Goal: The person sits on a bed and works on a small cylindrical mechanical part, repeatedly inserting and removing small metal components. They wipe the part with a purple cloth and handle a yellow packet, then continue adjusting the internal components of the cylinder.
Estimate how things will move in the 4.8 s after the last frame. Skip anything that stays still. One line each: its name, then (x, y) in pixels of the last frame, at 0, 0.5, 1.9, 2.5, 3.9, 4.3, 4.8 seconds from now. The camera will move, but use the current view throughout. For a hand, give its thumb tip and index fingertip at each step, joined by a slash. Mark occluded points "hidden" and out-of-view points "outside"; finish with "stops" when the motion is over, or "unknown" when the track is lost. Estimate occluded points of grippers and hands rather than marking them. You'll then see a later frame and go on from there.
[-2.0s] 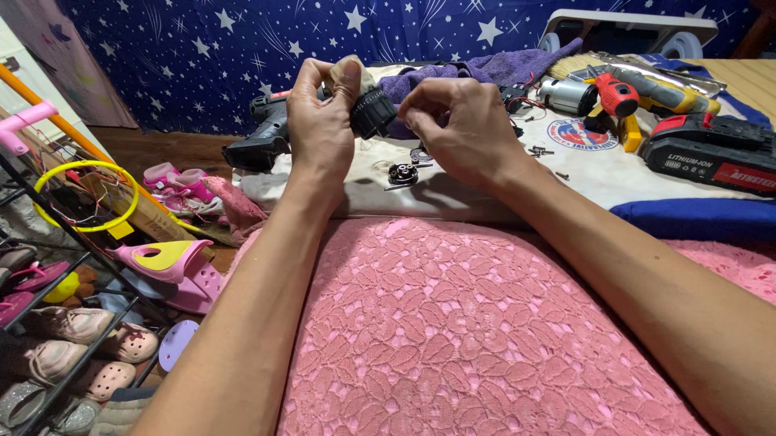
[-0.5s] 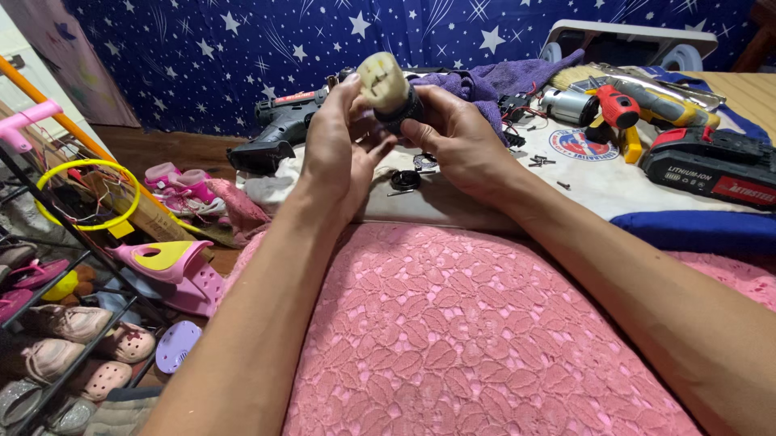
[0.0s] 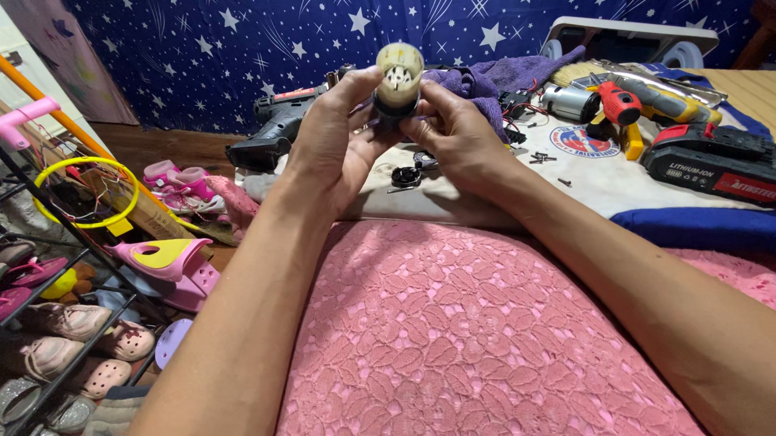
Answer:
cream and black cylindrical drill gearbox: (396, 82) (377, 103) (377, 125) (380, 128) (363, 121) (369, 123) (381, 119)
small dark metal gear carrier: hidden hidden hidden (394, 124) (431, 166) stops
left hand: (368, 72)/(389, 71) (365, 97)/(354, 89) (395, 129)/(351, 99) (377, 125)/(351, 110) (338, 108)/(354, 112) (344, 107)/(365, 112) (356, 107)/(381, 109)
right hand: (401, 122)/(392, 91) (406, 93)/(409, 87) (399, 128)/(403, 124) (401, 118)/(404, 118) (429, 139)/(429, 139) (425, 103)/(418, 96) (391, 113)/(380, 127)

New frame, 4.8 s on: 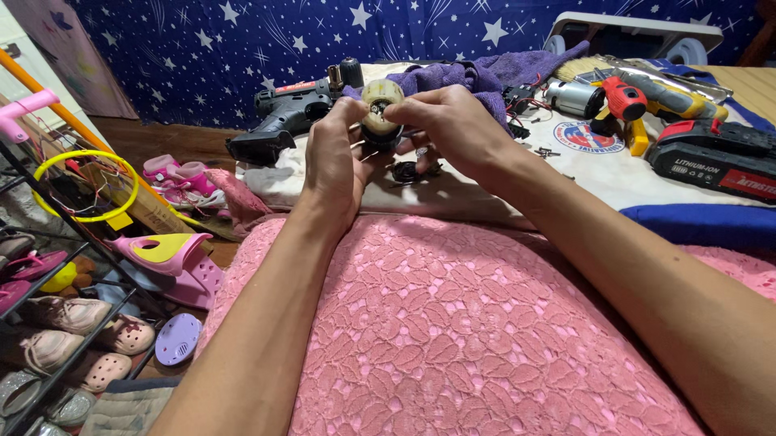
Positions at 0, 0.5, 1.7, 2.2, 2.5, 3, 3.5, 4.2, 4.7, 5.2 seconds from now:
left hand: (356, 101)/(381, 104) (379, 114)/(392, 118) (371, 105)/(388, 108) (382, 113)/(391, 118) (375, 105)/(385, 112) (371, 105)/(400, 118) (381, 98)/(389, 97) (391, 97)/(397, 94) (384, 94)/(387, 94) (386, 94)/(380, 90)
right hand: (391, 107)/(380, 122) (383, 128)/(375, 126) (386, 129)/(380, 123) (379, 135)/(374, 126) (383, 128)/(377, 128) (399, 110)/(385, 126) (392, 99)/(389, 109) (394, 97)/(389, 106) (395, 94)/(387, 104) (396, 94)/(383, 108)

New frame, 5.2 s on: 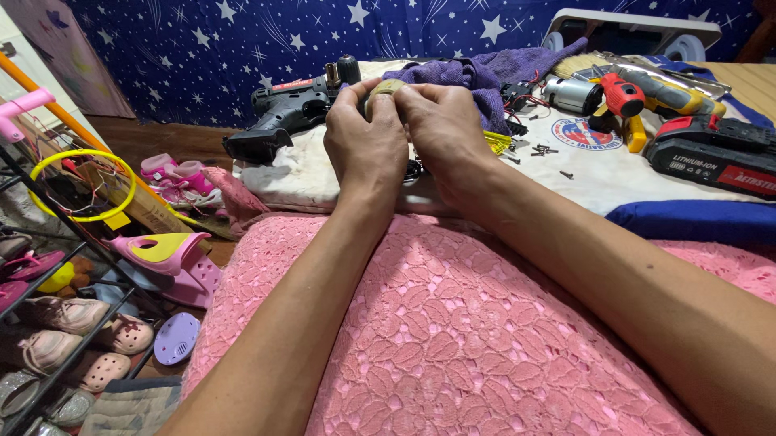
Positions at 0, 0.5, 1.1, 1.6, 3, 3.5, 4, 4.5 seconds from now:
cream and black cylindrical drill gearbox: (387, 96) (388, 97) (390, 106) (389, 105) (358, 111) (366, 115) (362, 113) (359, 115)
left hand: (385, 90)/(379, 86) (387, 91)/(385, 96) (389, 103)/(405, 120) (386, 102)/(384, 93) (377, 122)/(355, 105) (388, 129)/(365, 112) (384, 119)/(359, 107) (372, 108)/(361, 100)
right hand: (395, 90)/(382, 103) (395, 91)/(381, 107) (390, 101)/(390, 108) (397, 102)/(390, 102) (435, 134)/(424, 131) (442, 151)/(446, 149) (441, 152)/(462, 152) (419, 103)/(413, 105)

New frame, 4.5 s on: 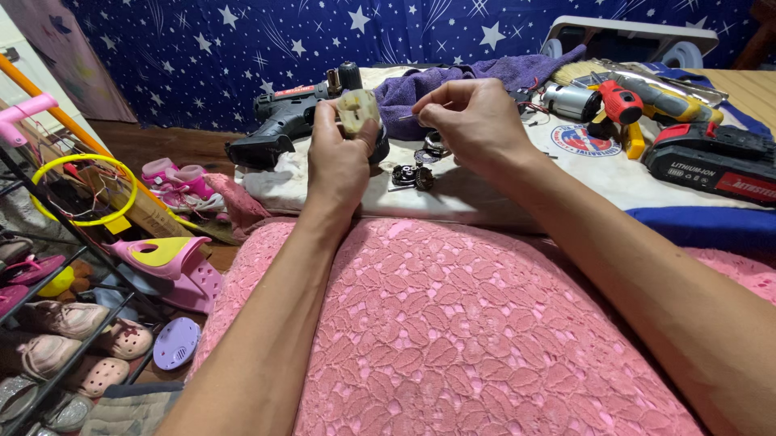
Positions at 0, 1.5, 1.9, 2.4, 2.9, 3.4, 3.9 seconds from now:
thin metal pin: (416, 117) (381, 114) (386, 111) (388, 110) (384, 113) (395, 124) (395, 126)
left hand: (374, 115)/(363, 106) (368, 112)/(369, 97) (384, 116)/(373, 102) (388, 121)/(369, 113) (395, 121)/(368, 110) (392, 142)/(362, 121) (389, 135)/(370, 121)
right hand: (420, 110)/(414, 112) (392, 116)/(399, 120) (397, 111)/(401, 113) (399, 111)/(403, 114) (397, 111)/(402, 115) (404, 126)/(410, 130) (402, 129)/(409, 136)

